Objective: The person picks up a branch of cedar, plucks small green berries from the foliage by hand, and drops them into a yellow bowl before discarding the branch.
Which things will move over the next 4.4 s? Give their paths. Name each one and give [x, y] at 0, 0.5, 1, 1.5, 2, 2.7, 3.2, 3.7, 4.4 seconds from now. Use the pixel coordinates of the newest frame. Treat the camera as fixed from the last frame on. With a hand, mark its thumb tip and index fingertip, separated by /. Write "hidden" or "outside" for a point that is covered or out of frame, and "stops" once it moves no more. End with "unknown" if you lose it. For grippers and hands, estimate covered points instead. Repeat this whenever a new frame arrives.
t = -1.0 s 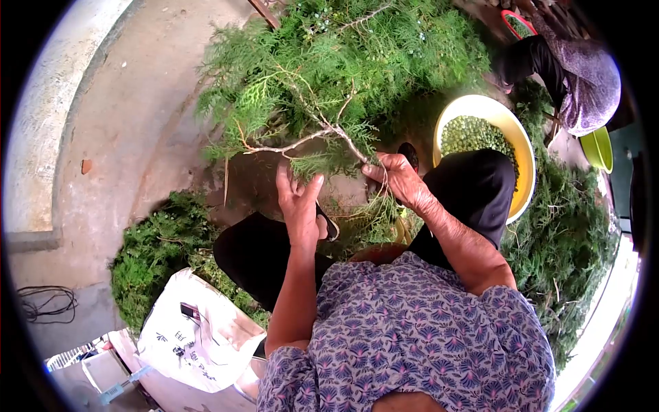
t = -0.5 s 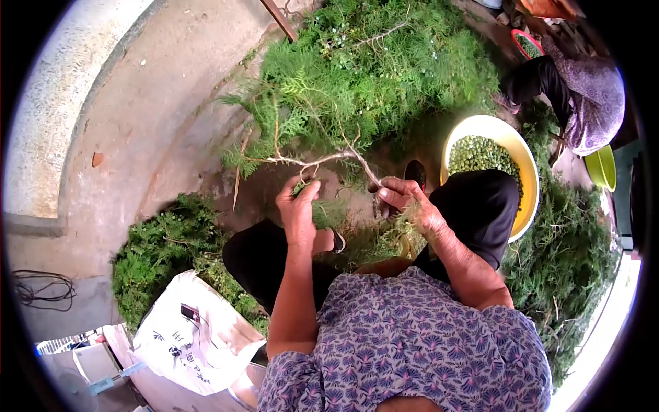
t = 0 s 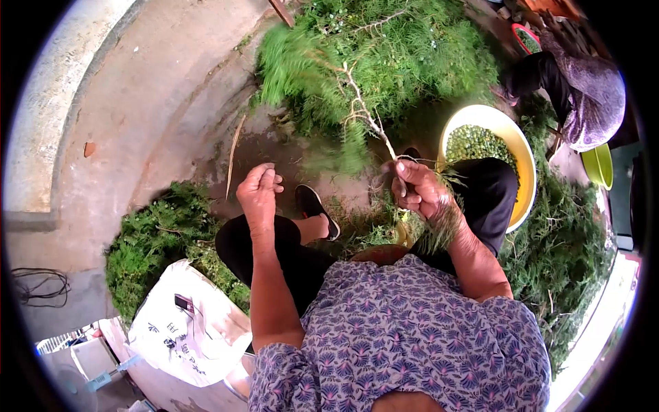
forked cedar branch with long woody stem: [348, 93] [389, 87] [376, 80] [339, 84] [349, 69] [386, 82] [409, 116] [412, 145] hidden
left hand: [274, 171]/[274, 165] [367, 205]/[371, 205] [371, 199]/[374, 190] [356, 193]/[358, 195] [385, 209]/[377, 200] [404, 239]/[402, 230] [366, 114]/[382, 111] [330, 113]/[328, 105] [318, 130]/[319, 122]
right hand: [401, 163]/[387, 172] [402, 137]/[391, 140] [396, 150]/[392, 146] [422, 175]/[421, 162] [358, 191]/[370, 171] [436, 175]/[441, 188] [490, 240]/[478, 236] [517, 262]/[506, 263] [581, 281]/[585, 279]

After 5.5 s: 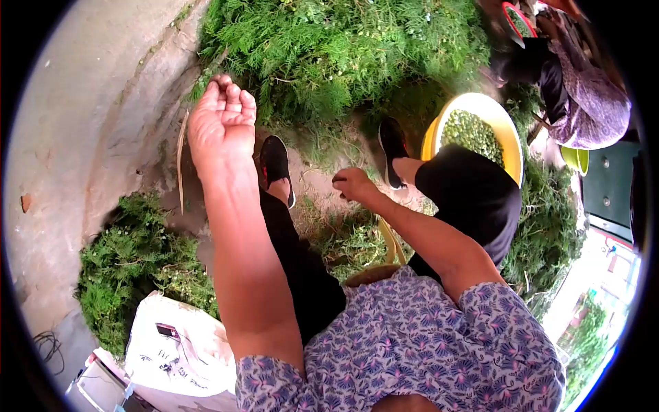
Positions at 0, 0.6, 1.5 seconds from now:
leafy green cedar sprig: hidden [297, 70] [343, 40]
left hand: [209, 82]/[217, 78] [177, 92]/[184, 85] [256, 55]/[262, 51]
right hand: [334, 187]/[333, 186] [286, 99]/[287, 75] [408, 16]/[401, 21]

